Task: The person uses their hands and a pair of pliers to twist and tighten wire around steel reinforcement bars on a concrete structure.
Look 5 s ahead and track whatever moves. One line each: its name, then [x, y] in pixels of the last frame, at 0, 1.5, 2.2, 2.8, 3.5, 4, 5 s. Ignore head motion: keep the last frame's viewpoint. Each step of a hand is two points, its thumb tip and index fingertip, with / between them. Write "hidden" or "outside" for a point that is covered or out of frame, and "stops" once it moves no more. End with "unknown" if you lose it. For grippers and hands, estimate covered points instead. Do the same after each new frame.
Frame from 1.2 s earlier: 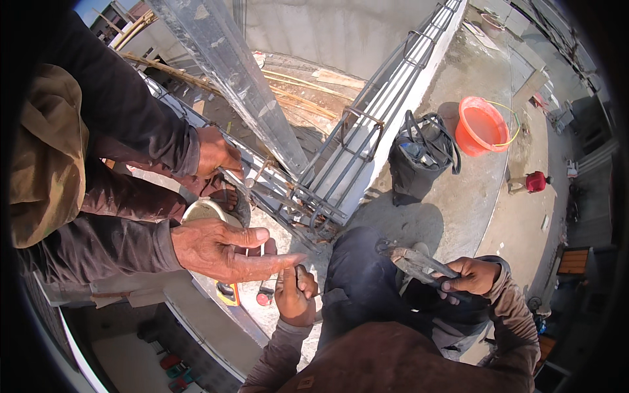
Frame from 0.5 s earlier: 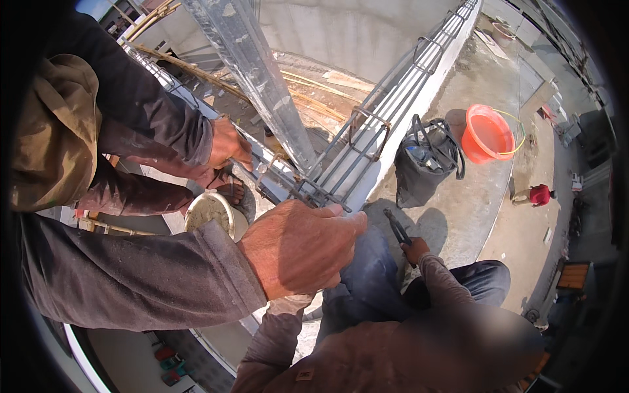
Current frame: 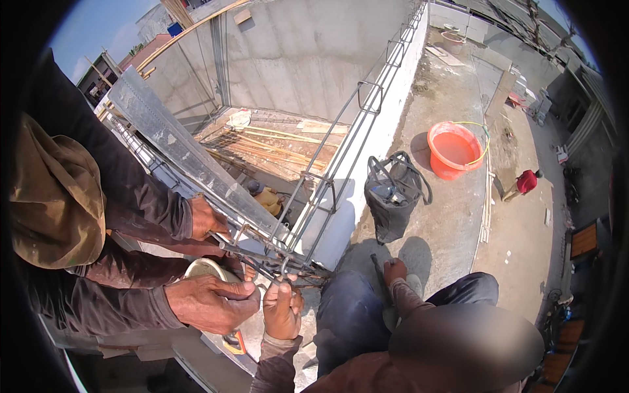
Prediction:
metal pliers: [379, 271] hidden [330, 277] [330, 277] [330, 277] hidden hidden
thin tie wire: hidden hidden [310, 324] [319, 277] [304, 277] [298, 274] [301, 256]
long steel rebar cage: [337, 162] [340, 157] [324, 184] stops
left hand: [282, 285]/[294, 280] [286, 282]/[297, 278] [285, 322]/[306, 298] [287, 290]/[296, 277] [297, 284]/[304, 277] [289, 281]/[299, 273] [284, 258]/[302, 263]
right hand: [384, 263]/[388, 263] [323, 178]/[330, 191] [325, 333]/[325, 321] [345, 277]/[339, 272] [309, 281]/[312, 282] [306, 275]/[310, 278] [310, 249]/[308, 258]

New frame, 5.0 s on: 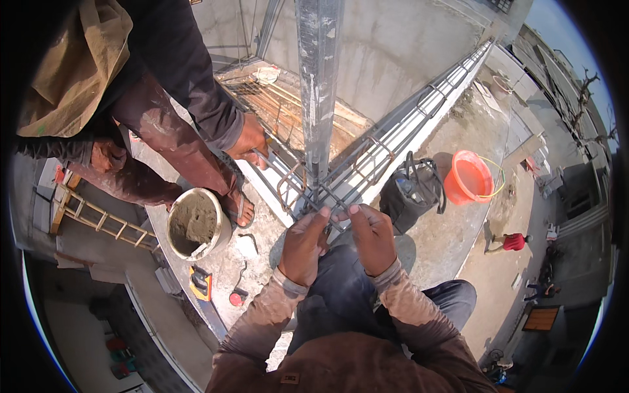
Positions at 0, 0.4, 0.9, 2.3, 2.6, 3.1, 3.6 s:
thin tie wire: [337, 213] [333, 213] [321, 231] [322, 234] [327, 226] [327, 221] [331, 215]
left hand: [321, 209]/[334, 220] [317, 210]/[320, 227] [289, 222]/[296, 223] [322, 234]/[323, 216] [319, 228]/[322, 213] [317, 218]/[318, 210] [314, 220]/[326, 210]
right hand: [353, 208]/[342, 217] [350, 207]/[335, 221] [368, 240]/[362, 241] [324, 256]/[324, 237] [338, 244]/[338, 222] [339, 230]/[343, 219] [336, 221]/[342, 218]

